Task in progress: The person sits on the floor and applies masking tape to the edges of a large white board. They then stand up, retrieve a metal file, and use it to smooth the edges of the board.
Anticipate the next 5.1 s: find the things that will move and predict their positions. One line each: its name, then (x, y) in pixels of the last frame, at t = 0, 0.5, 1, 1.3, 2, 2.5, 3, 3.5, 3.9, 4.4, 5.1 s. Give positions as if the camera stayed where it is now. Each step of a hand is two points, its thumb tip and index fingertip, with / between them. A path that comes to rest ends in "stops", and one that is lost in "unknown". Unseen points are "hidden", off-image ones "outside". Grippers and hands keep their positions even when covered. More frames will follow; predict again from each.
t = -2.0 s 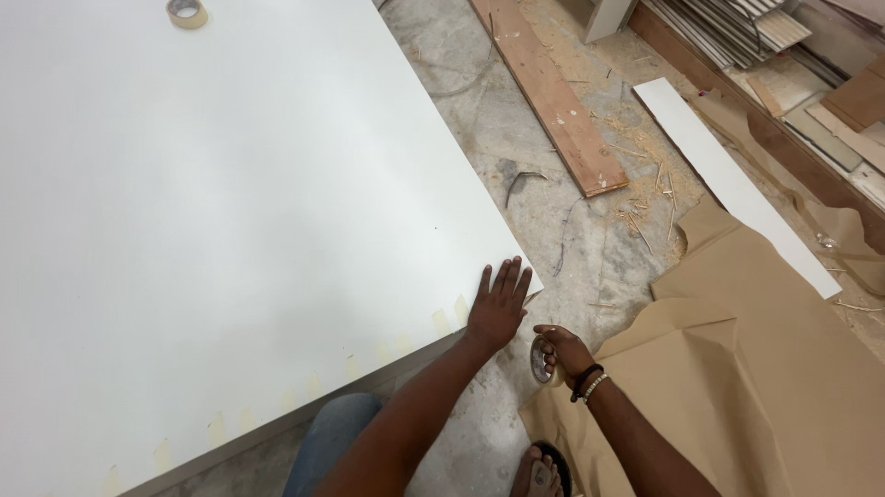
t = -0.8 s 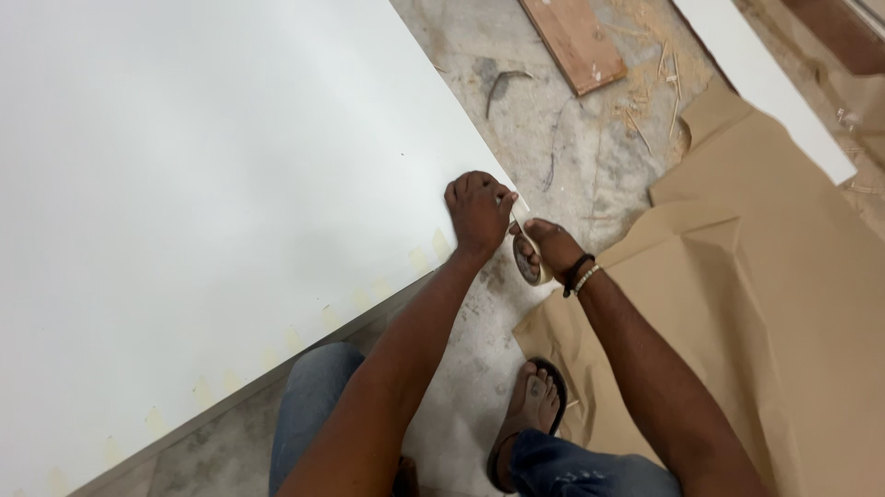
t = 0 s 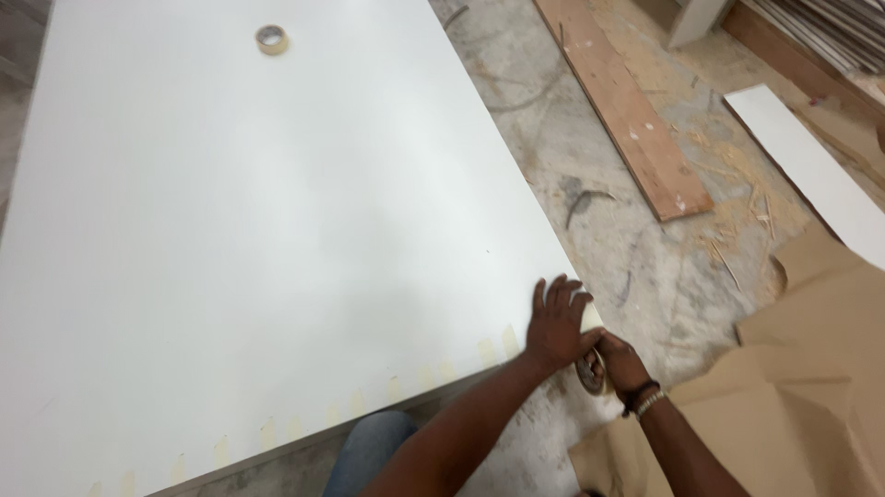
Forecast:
roll of masking tape: (593, 370) (587, 376) (587, 384) (596, 392) (608, 329) (618, 281) (614, 337) (605, 321) (622, 331) (846, 342) (730, 333)
left hand: (600, 331)/(586, 296) (601, 330)/(592, 294) (603, 330)/(596, 291) (599, 334)/(595, 284) (589, 338)/(572, 280) (607, 320)/(570, 279) (582, 317)/(568, 274) (580, 307)/(578, 294) (599, 311)/(583, 295) (603, 301)/(588, 298) (597, 287)/(585, 288)
right hand: (598, 333)/(584, 346) (601, 337)/(597, 342) (598, 350)/(586, 351) (604, 358)/(588, 360) (605, 361)/(597, 305) (601, 287)/(599, 261) (587, 305)/(584, 313) (587, 315)/(593, 314) (605, 328)/(602, 324) (818, 336)/(816, 337) (719, 338)/(715, 332)

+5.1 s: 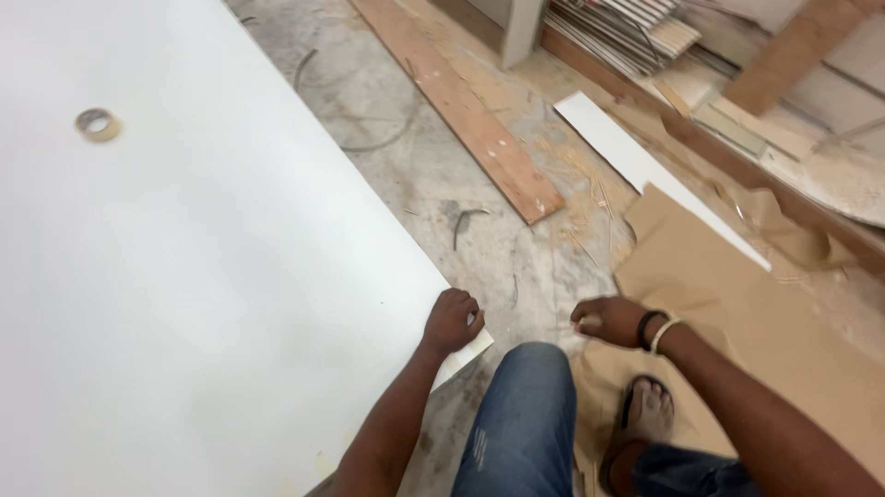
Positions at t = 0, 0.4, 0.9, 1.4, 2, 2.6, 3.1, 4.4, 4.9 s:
roll of masking tape: (584, 324) (568, 316) (509, 301) (496, 306) (481, 313) (486, 317) (502, 315) hidden (538, 341)
left hand: (481, 313)/(471, 317) (469, 303)/(441, 278) (467, 301)/(430, 277) (462, 297)/(430, 278) (459, 299)/(429, 276) (456, 297)/(425, 275) (462, 305)/(431, 284) (467, 309)/(438, 289) (477, 319)/(436, 291)
right hand: (577, 331)/(575, 326) (559, 329)/(556, 324) (502, 312)/(500, 308) (461, 313)/(462, 316) (469, 329)/(477, 325) (471, 327)/(470, 328) (486, 320)/(485, 323) (514, 331)/(502, 319) (458, 293)/(445, 306)

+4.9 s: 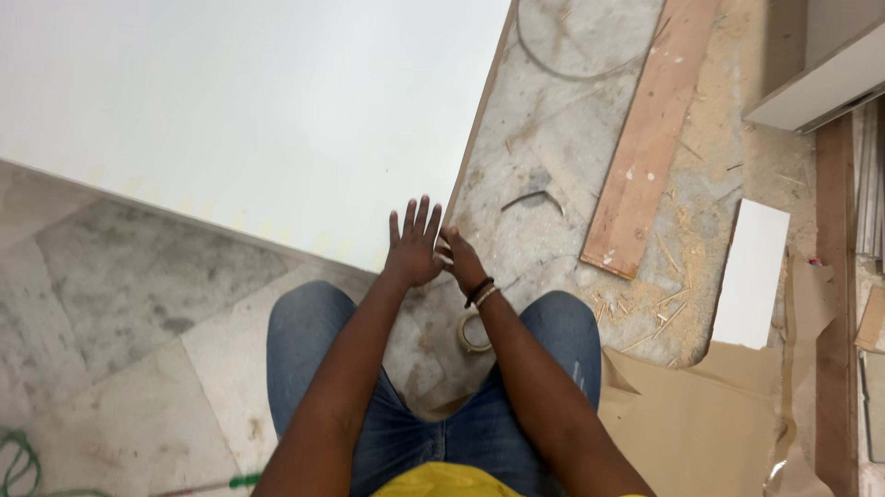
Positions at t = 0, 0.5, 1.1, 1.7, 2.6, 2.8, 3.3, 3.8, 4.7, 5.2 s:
left hand: (440, 260)/(435, 206) (443, 254)/(436, 206) (441, 249)/(435, 206) (448, 246)/(435, 204) (449, 246)/(441, 205) (412, 262)/(405, 231) outside unknown
right hand: (454, 230)/(440, 230) (448, 229)/(442, 224) (443, 231)/(441, 218) (443, 240)/(440, 216) (415, 218)/(424, 215) (382, 210)/(397, 206) outside unknown

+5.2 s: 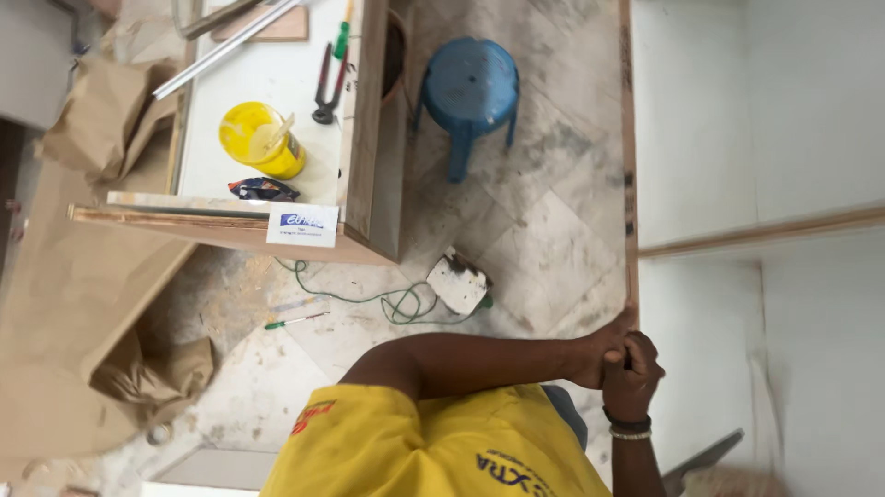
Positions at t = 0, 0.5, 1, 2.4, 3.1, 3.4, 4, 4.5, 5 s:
left hand: (611, 291)/(645, 346) (620, 139)/(649, 153) outside outside outside outside outside outside outside
right hand: (607, 345)/(623, 337) (645, 145)/(638, 149) outside outside outside outside outside outside outside

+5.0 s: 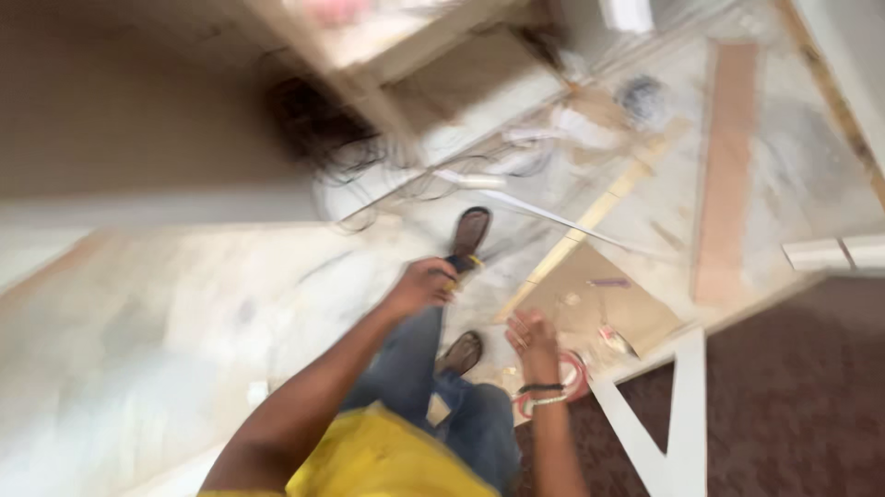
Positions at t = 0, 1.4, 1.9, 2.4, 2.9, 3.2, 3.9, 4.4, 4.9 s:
metal file with yellow and black handle: (465, 264) outside outside outside outside outside outside outside outside
left hand: (448, 288)/(453, 281) outside outside outside outside outside outside outside outside
right hand: (536, 321)/(522, 317) outside outside outside outside outside outside outside outside

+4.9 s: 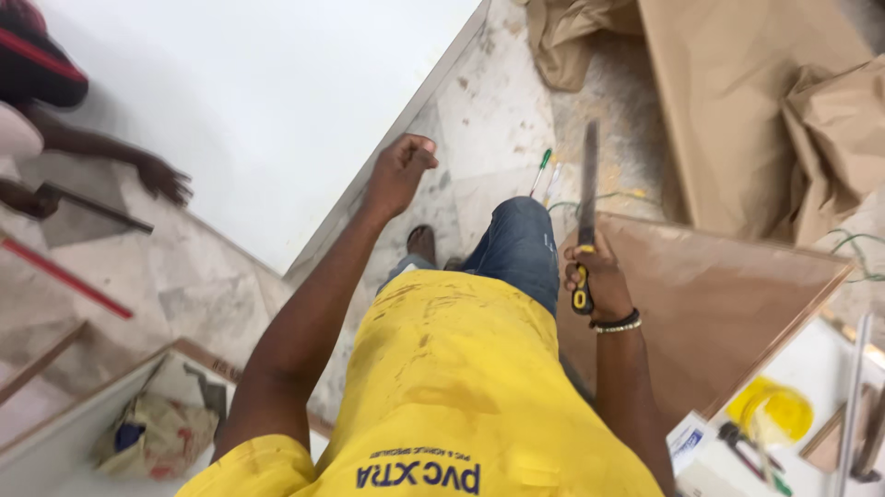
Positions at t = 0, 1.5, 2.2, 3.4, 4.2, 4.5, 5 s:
metal file with yellow and black handle: (586, 217) outside outside outside outside stops
left hand: (430, 150)/(432, 156) outside outside outside outside outside outside
right hand: (577, 250)/(577, 237) outside outside outside outside outside outside

